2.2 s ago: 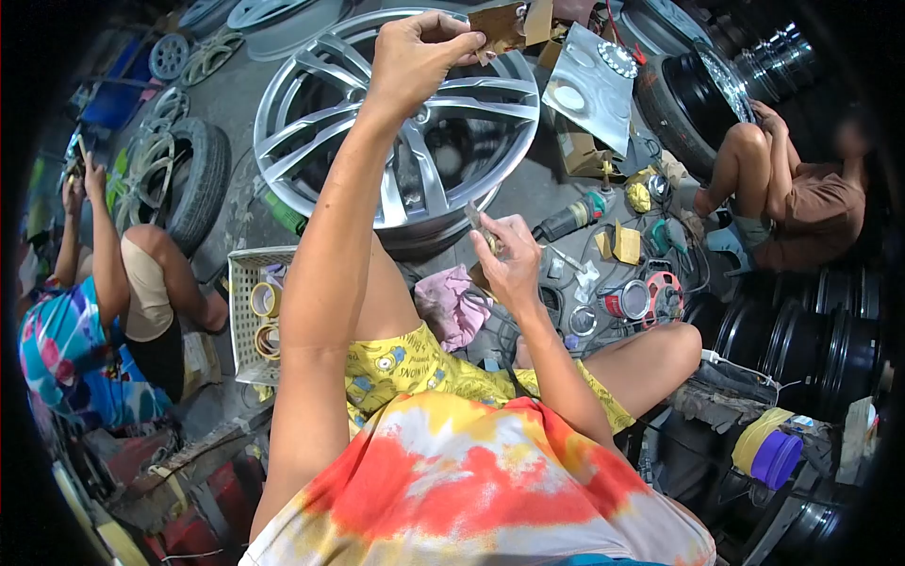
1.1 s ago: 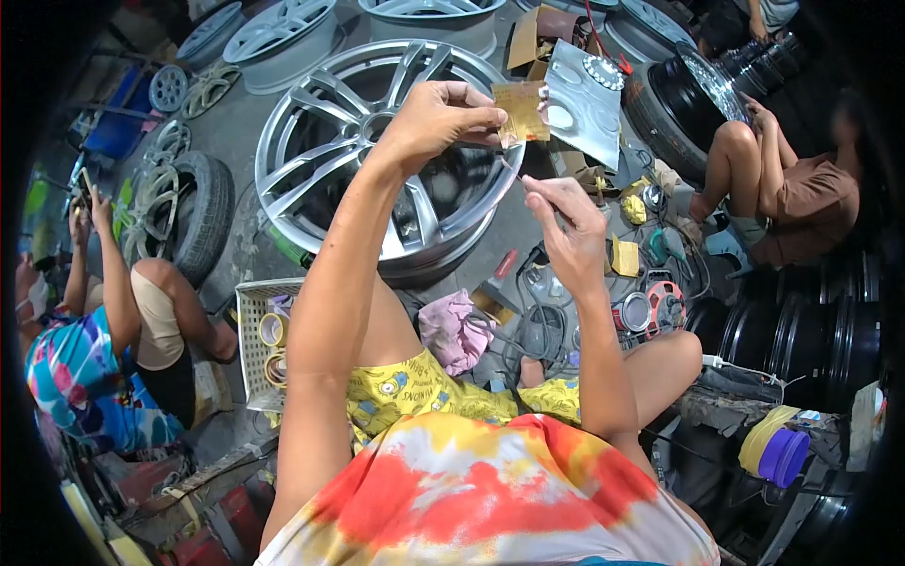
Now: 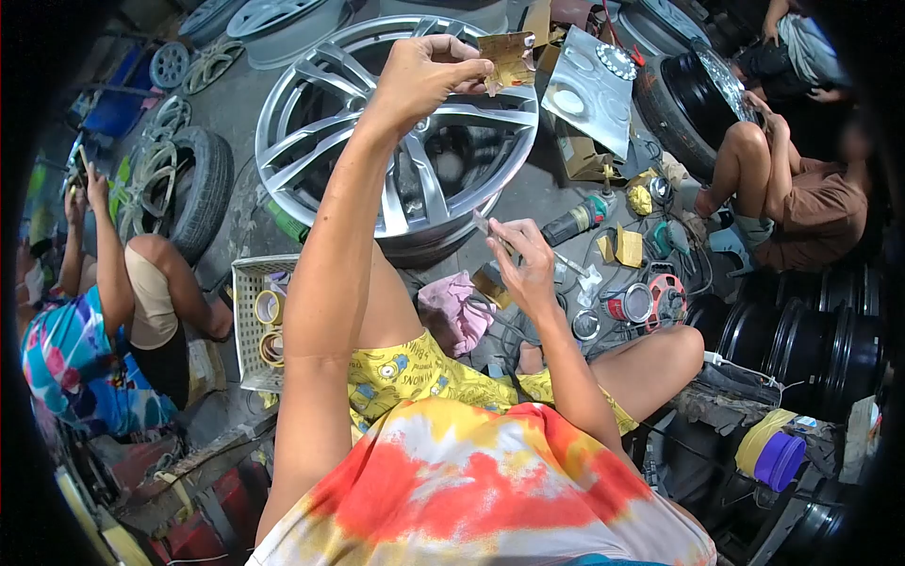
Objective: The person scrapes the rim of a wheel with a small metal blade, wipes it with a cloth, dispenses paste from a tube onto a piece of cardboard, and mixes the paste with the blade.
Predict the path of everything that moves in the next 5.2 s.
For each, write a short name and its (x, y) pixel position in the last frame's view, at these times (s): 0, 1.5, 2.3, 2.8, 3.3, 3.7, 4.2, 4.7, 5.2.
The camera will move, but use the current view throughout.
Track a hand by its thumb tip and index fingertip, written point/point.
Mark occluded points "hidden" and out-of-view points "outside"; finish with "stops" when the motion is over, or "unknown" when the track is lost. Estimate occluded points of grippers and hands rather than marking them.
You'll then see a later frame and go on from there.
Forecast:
small metal blade: (486, 229) (467, 239) (473, 227) (494, 215) (478, 229) (463, 233) (506, 207) (516, 200) (530, 202)
right hand: (495, 237)/(496, 217) (476, 251)/(477, 230) (482, 242)/(485, 222) (503, 227)/(505, 209) (492, 239)/(492, 224) (465, 242)/(474, 225) (511, 225)/(518, 204) (522, 217)/(530, 196) (529, 209)/(529, 197)

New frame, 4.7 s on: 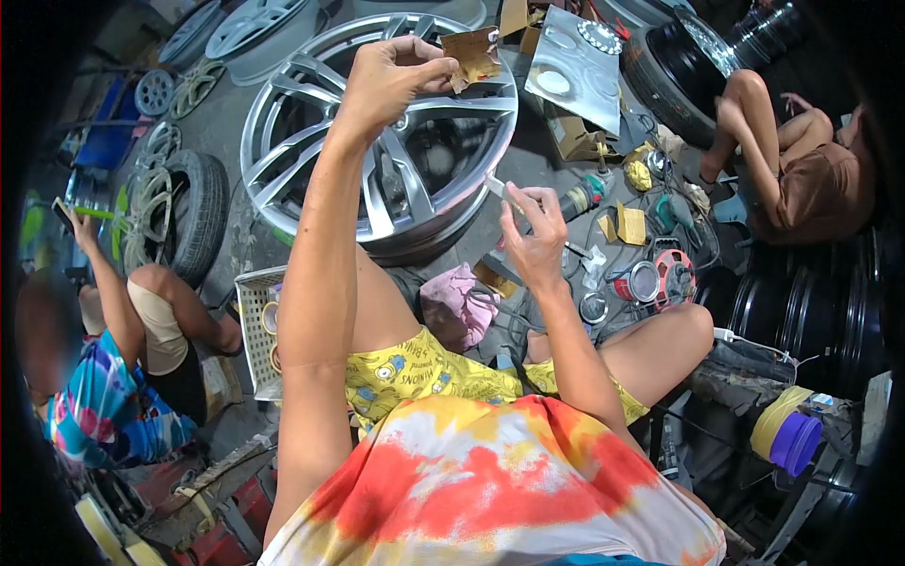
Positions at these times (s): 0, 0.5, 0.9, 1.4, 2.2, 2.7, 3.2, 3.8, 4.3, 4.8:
small brown cardboard piece: (471, 58) (480, 62) (505, 66) (504, 67) (477, 55) stops
small metal blade: (499, 190) (511, 191) (539, 115) (517, 144) (502, 184) (511, 162) (514, 154) (492, 186) (509, 162) (513, 160)
left hand: (454, 60)/(449, 58) (460, 63)/(456, 63) (482, 68)/(480, 74) (484, 69)/(478, 70) (457, 57)/(451, 59) stops
right hand: (508, 207)/(513, 185) (511, 199)/(510, 186) (552, 133)/(555, 118) (533, 156)/(526, 145) (504, 192)/(508, 178) (515, 173)/(518, 156) (515, 163)/(516, 150) (490, 192)/(495, 179) (517, 172)/(519, 155) (524, 169)/(524, 154)

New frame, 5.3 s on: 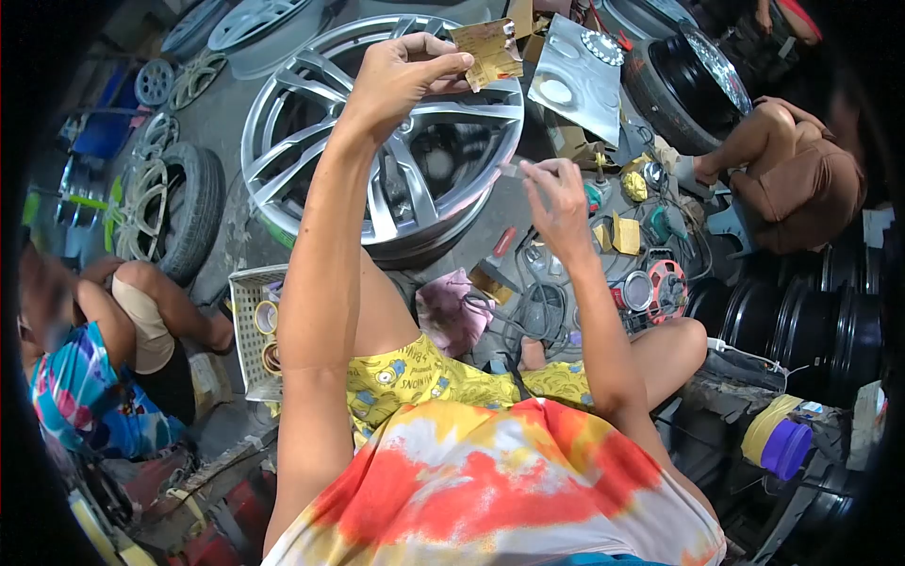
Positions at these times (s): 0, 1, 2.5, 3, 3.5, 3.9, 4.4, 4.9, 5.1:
small brown cardboard piece: (486, 52) (494, 51) (511, 60) (504, 61) (492, 53) (502, 57) (508, 61) (501, 56) (498, 56)
small metal blade: (512, 171) (529, 170) (516, 182) (483, 198) (481, 219) (518, 162) (511, 171) (515, 165) (501, 187)
right hand: (531, 181)/(528, 161) (535, 182)/(532, 167) (526, 187)/(515, 179) (490, 197)/(481, 194) (486, 225)/(479, 225) (522, 173)/(522, 160) (510, 180)/(517, 168) (513, 175)/(516, 161) (498, 197)/(503, 182)

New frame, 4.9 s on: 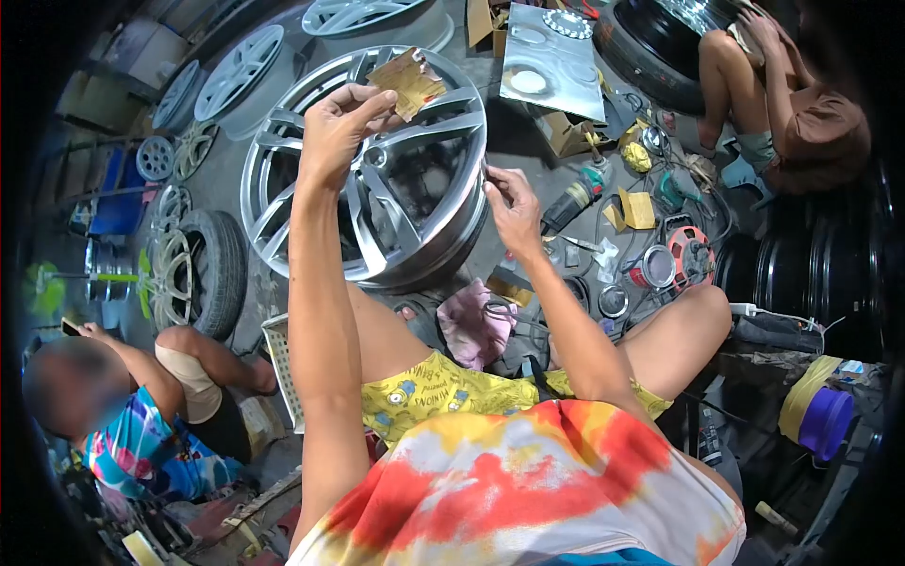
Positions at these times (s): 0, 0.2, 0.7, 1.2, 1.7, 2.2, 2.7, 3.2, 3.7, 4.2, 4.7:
small brown cardboard piece: (406, 83) (404, 84) (388, 83) (452, 111) (543, 135) (580, 242) (570, 267) (578, 256) (578, 256) (578, 256) hidden
small metal blade: (488, 171) (478, 197) (538, 205) (612, 139) (656, 156) (691, 178) (691, 174) (669, 182) (602, 177) (589, 165) (610, 176)
stained pink cloth: (477, 323) (477, 323) (477, 323) (477, 323) (477, 323) (477, 323) (477, 323) (477, 323) (477, 323) (483, 324) (544, 275)
left hand: (391, 88)/(385, 95) (390, 89)/(385, 93) (380, 87)/(380, 90) (432, 113)/(429, 106) (518, 128)/(509, 126) (560, 239)/(557, 242) (554, 271)/(557, 275) (517, 275)/(517, 280) (441, 301)/(417, 308) (472, 301)/(462, 308) (508, 196)/(539, 229)
right hand: (488, 181)/(488, 167) (478, 207)/(479, 191) (547, 215)/(541, 204) (641, 148)/(630, 138) (684, 170)/(676, 160) (711, 193)/(706, 181) (713, 189)/(706, 178) (690, 195)/(686, 186) (630, 181)/(624, 172) (610, 175)/(607, 170) (622, 188)/(625, 180)

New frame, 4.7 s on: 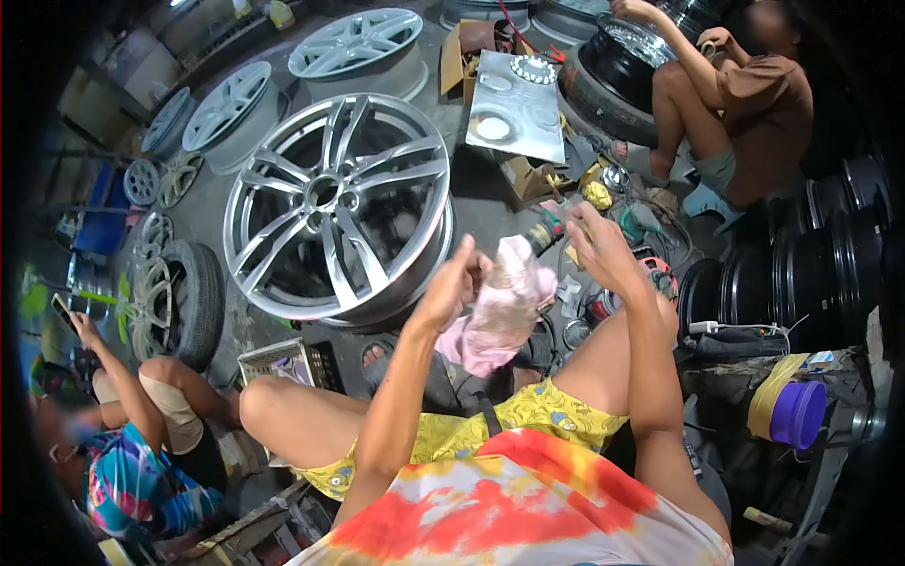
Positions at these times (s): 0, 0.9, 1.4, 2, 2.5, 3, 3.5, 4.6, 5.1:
small metal blade: (561, 214) (587, 226) (586, 225) (587, 228) (580, 229) (581, 226) (564, 234) (544, 232) (541, 235)
stained pink cloth: (501, 307) (547, 259) (562, 296) (539, 281) (532, 269) (519, 283) (513, 267) (526, 271) (532, 275)
left hand: (467, 236)/(496, 266) (546, 266)/(565, 266) (560, 282)/(569, 258) (540, 273)/(554, 263) (512, 237)/(539, 230) (532, 264)/(541, 239) (524, 250)/(525, 233) (538, 262)/(539, 247) (536, 270)/(541, 256)
right hand: (573, 223)/(576, 216) (597, 229)/(600, 224) (591, 229)/(593, 223) (590, 232)/(594, 228) (588, 233)/(590, 227) (588, 225)/(592, 224) (572, 220)/(566, 240) (549, 227)/(559, 250) (545, 236)/(558, 255)

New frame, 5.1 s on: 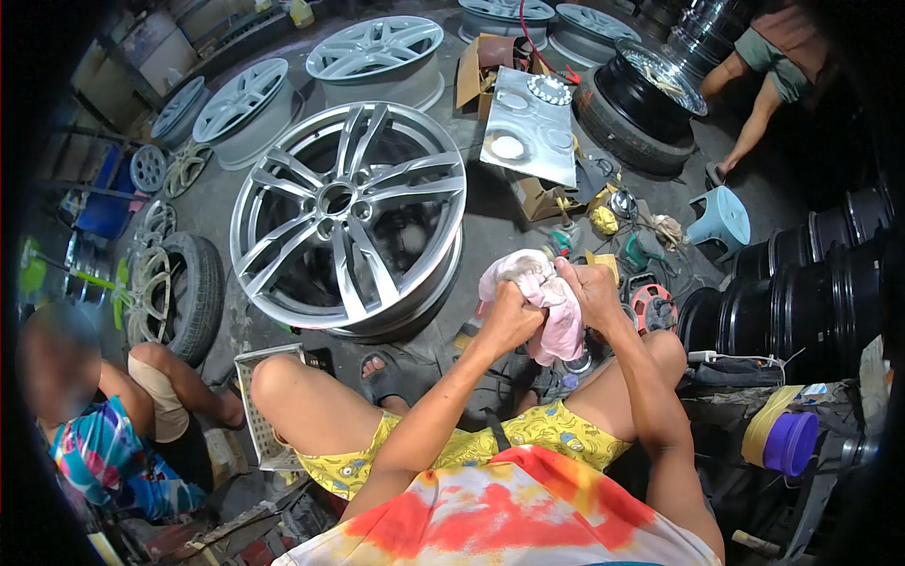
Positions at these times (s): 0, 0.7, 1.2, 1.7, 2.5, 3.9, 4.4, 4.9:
stained pink cloth: (539, 297) (535, 296) (533, 303) (526, 327) (451, 363) stops
left hand: (548, 295)/(553, 281) (542, 311)/(544, 301) (534, 321)/(537, 313) (526, 333)/(533, 320) (467, 383)/(462, 368) (297, 416)/(409, 451) (350, 431)/(375, 444) (222, 449)/(354, 438)
right hand: (559, 262)/(569, 281) (564, 256)/(579, 277) (562, 261)/(578, 277) (628, 222)/(631, 244) (619, 201)/(609, 231) (533, 189)/(543, 224) (526, 198)/(527, 211) (526, 202)/(532, 221)

